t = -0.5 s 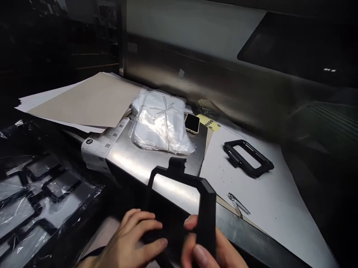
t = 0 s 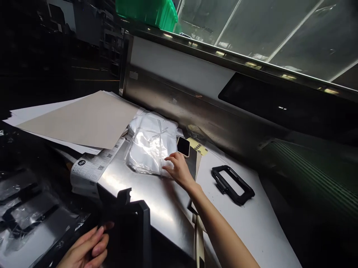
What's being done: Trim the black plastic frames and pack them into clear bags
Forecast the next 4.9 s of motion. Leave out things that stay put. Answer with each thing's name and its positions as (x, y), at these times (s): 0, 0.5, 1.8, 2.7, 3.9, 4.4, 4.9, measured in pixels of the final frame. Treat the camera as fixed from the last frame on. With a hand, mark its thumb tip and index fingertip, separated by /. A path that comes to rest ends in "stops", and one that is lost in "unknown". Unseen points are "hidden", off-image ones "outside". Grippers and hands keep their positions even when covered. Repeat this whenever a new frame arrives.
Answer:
black plastic frame: (128, 232) hidden hidden outside outside outside (36, 247)
clear plastic bag: (154, 145) (171, 160) outside outside outside outside (38, 246)
right hand: (163, 162)/(162, 158) (188, 166)/(184, 170) outside outside unknown

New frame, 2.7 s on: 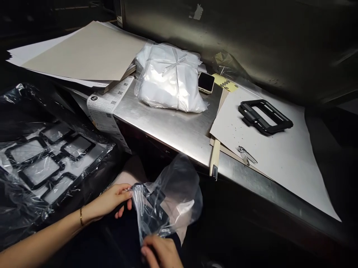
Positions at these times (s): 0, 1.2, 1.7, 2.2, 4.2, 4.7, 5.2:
black plastic frame: (150, 216) (144, 197) (110, 179) (88, 166) hidden hidden hidden
black plastic frame: (266, 115) (266, 115) hidden hidden (269, 110) (224, 129) (170, 172)
clear plastic bag: (168, 201) (144, 195) (111, 178) (89, 165) hidden hidden hidden
left hand: (135, 189)/(134, 198) (130, 180)/(134, 187) unknown

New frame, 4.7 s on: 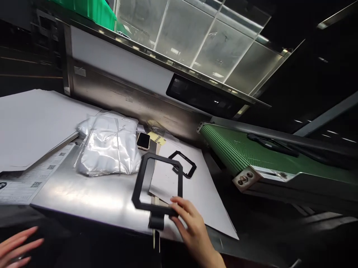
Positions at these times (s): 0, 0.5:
black plastic frame: (158, 186) outside
right hand: (175, 211)/(170, 205) outside

